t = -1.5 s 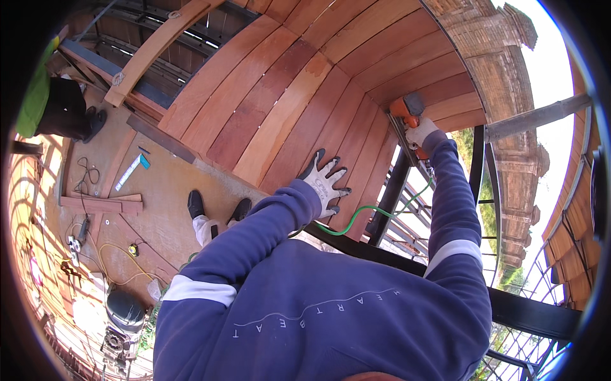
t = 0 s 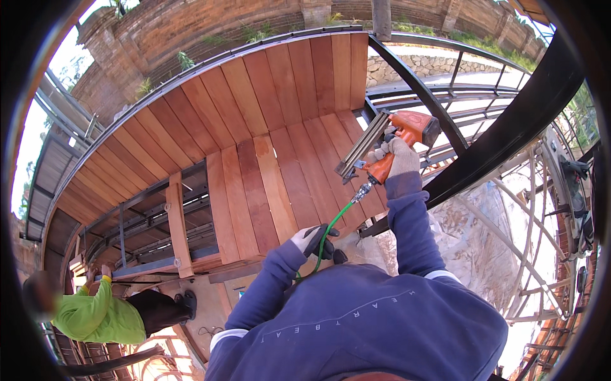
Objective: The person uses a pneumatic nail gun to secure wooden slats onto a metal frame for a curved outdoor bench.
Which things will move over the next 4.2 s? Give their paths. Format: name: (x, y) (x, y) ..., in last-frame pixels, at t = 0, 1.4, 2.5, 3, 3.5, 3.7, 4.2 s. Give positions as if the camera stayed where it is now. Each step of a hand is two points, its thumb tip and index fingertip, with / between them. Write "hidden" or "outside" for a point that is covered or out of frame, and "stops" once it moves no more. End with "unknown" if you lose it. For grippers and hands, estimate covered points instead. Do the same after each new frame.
orange pneumatic nail gun: (401, 136) hidden (357, 98) (346, 98) (344, 97) stops
green air hose: (327, 230) (457, 244) (427, 147) (425, 138) (423, 134) stops
left hand: (325, 233)/(335, 234) (382, 177)/(367, 158) (388, 175)/(371, 157) (387, 173)/(370, 154) unknown
right hand: (392, 141)/(390, 139) (471, 170)/(471, 166) (372, 106)/(367, 101) (364, 103)/(357, 100) stops

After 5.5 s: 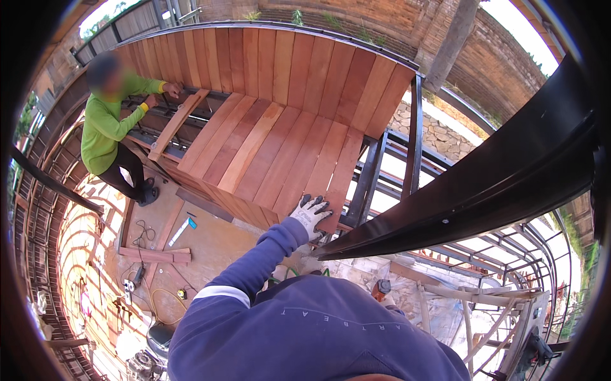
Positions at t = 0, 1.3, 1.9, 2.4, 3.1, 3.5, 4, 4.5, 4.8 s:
orange pneumatic nail gun: (381, 290) (378, 291) (352, 284) (298, 266) (290, 167) (304, 168) (308, 180) stops
green air hose: (326, 272) (294, 272) (300, 274) (229, 274) (193, 216) (270, 242) (254, 222) (252, 208) (252, 206)
left hand: (319, 233)/(330, 211) (325, 232)/(337, 212) (286, 265)/(288, 253) (209, 256)/(209, 248) (217, 162)/(213, 142) (240, 151)/(239, 130) (244, 149)/(244, 130) (257, 131)/(256, 113) (262, 131)/(265, 114)
right hand: (372, 304)/(379, 302) (366, 308)/(367, 304) (350, 299)/(352, 295) (303, 282)/(307, 274) (282, 189)/(293, 177) (293, 186)/(305, 181) stops

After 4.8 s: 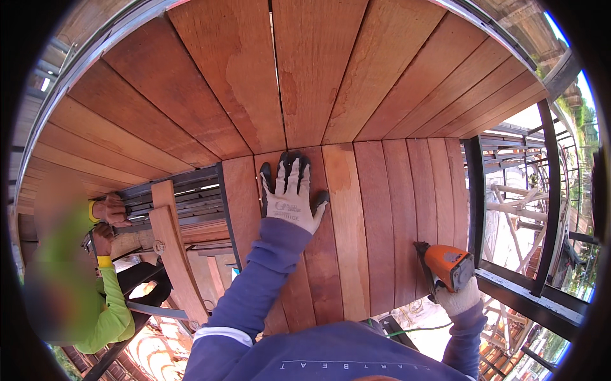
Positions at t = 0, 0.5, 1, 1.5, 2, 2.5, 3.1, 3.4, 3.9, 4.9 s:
orange pneumatic nail gun: (446, 267) (440, 263) (484, 264) (406, 166) (392, 136) (398, 130) (399, 127) (399, 125) (398, 131) (490, 262)
green air hose: (418, 330) (420, 333) (418, 351) (418, 293) (423, 262) (425, 254) (426, 247) (425, 244) (424, 247) (429, 328)
left hand: (325, 198)/(306, 163) (357, 201)/(346, 162) (382, 224)/(371, 189) (388, 222)/(375, 188) (391, 221)/(378, 187) (393, 221)/(380, 186) unknown
right hand: (440, 286)/(442, 266) (436, 287)/(440, 276) (475, 295)/(479, 268) (431, 196)/(428, 178) (413, 165)/(409, 151) (417, 156)/(411, 147) (420, 151)/(420, 142) (420, 150)/(417, 137) (420, 155)/(415, 140) (470, 289)/(474, 270)

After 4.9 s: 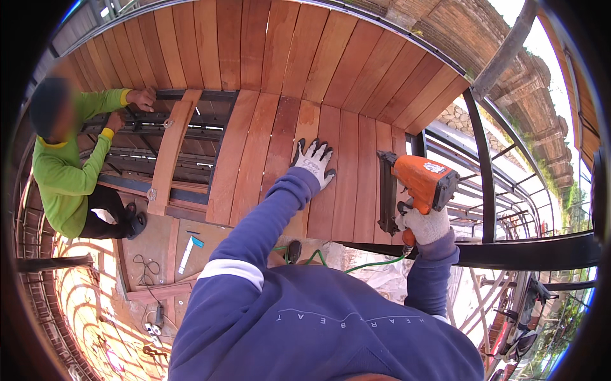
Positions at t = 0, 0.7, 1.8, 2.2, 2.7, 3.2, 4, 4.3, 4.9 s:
orange pneumatic nail gun: (420, 186) (397, 276) (393, 278) (374, 276) (369, 277) (368, 277) (363, 277) (363, 271) (345, 269)
green air hose: (366, 265) (362, 325) (313, 291) (321, 282) (334, 277) (331, 279) (329, 279) (326, 277) (272, 271)
left hand: (333, 177)/(330, 152) (319, 227)/(322, 226) (306, 221)/(306, 217) (312, 218)/(311, 221) (312, 219)/(313, 222) (313, 221)/(314, 222) (325, 226)/(325, 226) (320, 234)/(323, 231) (215, 210)/(239, 212)
right hand: (404, 214)/(407, 198) (383, 295)/(388, 275) (384, 294)/(386, 283) (372, 291)/(372, 284) (367, 291)/(368, 284) (365, 291)/(367, 287) (362, 292)/(363, 286) (361, 286)/(363, 279) (343, 286)/(348, 283)

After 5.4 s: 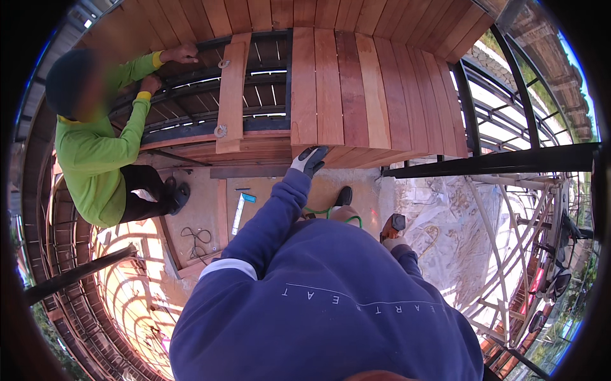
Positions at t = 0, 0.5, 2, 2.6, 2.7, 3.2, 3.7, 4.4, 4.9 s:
orange pneumatic nail gun: (393, 227) (388, 239) (338, 121) (329, 121) (329, 122) (331, 118) (332, 117) (347, 118) (348, 123)
green air hose: (351, 218) (346, 227) (388, 180) (372, 180) (372, 180) (372, 177) (373, 175) (386, 182) (388, 183)
left hand: (318, 147)/(322, 145) (319, 143)/(319, 142) (296, 150)/(302, 148) (306, 152)/(309, 154) (306, 152)/(309, 154) (307, 151)/(310, 155) (306, 150)/(309, 154) (323, 148)/(326, 155) (325, 151)/(329, 155)
right hand: (384, 244)/(384, 243) (377, 255)/(376, 255) (350, 145)/(345, 138) (337, 143)/(336, 136) (337, 143)/(336, 136) (340, 141)/(340, 136) (345, 143)/(339, 134) (356, 143)/(354, 135) (362, 150)/(358, 139)

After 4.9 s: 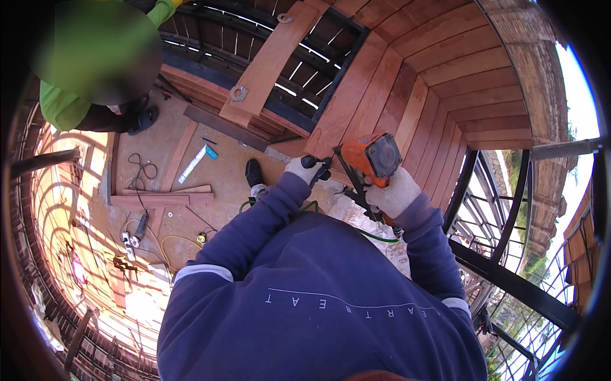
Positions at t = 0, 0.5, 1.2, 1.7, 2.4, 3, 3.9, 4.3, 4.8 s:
orange pneumatic nail gun: (371, 161) (376, 160) (385, 175) (399, 182) (378, 175) (367, 164) (371, 160) (384, 165) (381, 169)
green air hose: (376, 237) (377, 238) (383, 247) (382, 251) (381, 245) (381, 238) (385, 234) (388, 239) (388, 241)
left hand: (325, 163)/(324, 168) (325, 165)/(325, 168) (324, 166)/(325, 171) (309, 168)/(312, 166) (319, 162)/(318, 166) (324, 167)/(322, 168) stops
right hand: (370, 196)/(370, 180) (374, 194)/(371, 177) (379, 200)/(380, 193) (391, 205)/(390, 201) (375, 202)/(377, 192) (369, 195)/(370, 182) (371, 192)/(371, 182) (383, 196)/(381, 187) (381, 200)/(381, 194)

